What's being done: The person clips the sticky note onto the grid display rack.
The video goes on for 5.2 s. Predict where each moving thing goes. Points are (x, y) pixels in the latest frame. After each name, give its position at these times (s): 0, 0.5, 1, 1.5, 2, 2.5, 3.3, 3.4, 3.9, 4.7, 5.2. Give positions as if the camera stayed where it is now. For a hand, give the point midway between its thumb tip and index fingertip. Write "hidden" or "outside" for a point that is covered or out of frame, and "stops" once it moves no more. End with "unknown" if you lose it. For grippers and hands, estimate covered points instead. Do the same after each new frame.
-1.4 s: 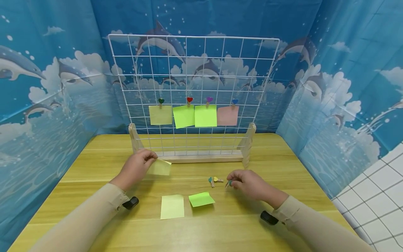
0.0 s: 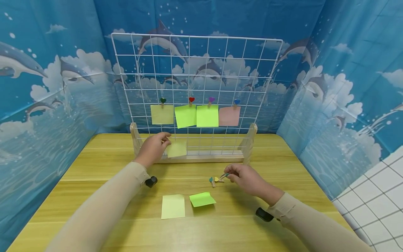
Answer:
teal heart clothespin: (225, 176) (224, 176) (224, 177) (216, 168) (203, 154) (195, 146) (187, 139) (186, 138) (182, 137) stops
right hand: (232, 175) (232, 176) (232, 176) (223, 169) (208, 154) (201, 145) (193, 138) (193, 138) (189, 137) stops

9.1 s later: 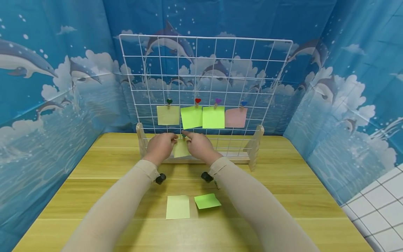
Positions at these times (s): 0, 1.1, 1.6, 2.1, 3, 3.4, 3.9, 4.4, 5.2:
left hand: (184, 139) (184, 139) (184, 138) (184, 141) (181, 150) (181, 154) (183, 159) (182, 163) (180, 169)
right hand: (191, 136) (193, 135) (195, 139) (204, 143) (219, 154) (221, 158) (225, 161) (227, 164) (229, 167)

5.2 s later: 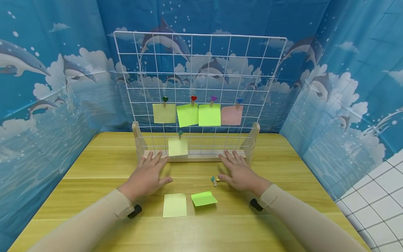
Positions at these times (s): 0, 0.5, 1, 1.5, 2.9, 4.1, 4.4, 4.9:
yellow heart clothespin: (219, 179) (219, 179) (219, 179) (219, 179) (219, 178) (224, 181) stops
left hand: (176, 167) (178, 171) (178, 176) (178, 182) (179, 194) (178, 201) stops
right hand: (225, 165) (226, 167) (226, 169) (227, 172) (225, 177) (229, 183) stops

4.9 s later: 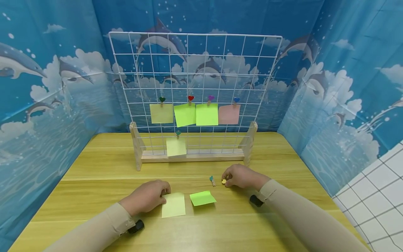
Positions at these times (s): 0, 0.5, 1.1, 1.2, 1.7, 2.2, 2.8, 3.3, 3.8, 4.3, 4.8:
pale yellow sticky note: (173, 205) (169, 206) (173, 192) (174, 190) (177, 180) (183, 170) (191, 160) (194, 155) (196, 150) (198, 147) (198, 146)
left hand: (174, 198) (172, 194) (173, 183) (173, 181) (178, 174) (185, 164) (192, 153) (196, 148) (198, 144) (200, 140) (201, 138)

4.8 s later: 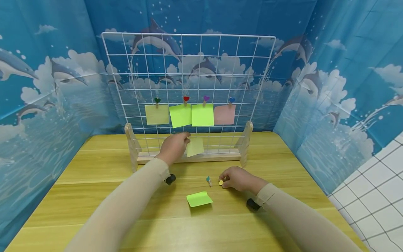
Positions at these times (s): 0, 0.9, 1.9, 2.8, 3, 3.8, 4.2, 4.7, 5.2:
yellow heart clothespin: (221, 183) (221, 182) (223, 179) (223, 165) (222, 163) (215, 154) (213, 147) (207, 141) (204, 136)
right hand: (227, 184) (227, 184) (229, 181) (226, 166) (225, 165) (221, 154) (218, 147) (213, 141) (209, 136)

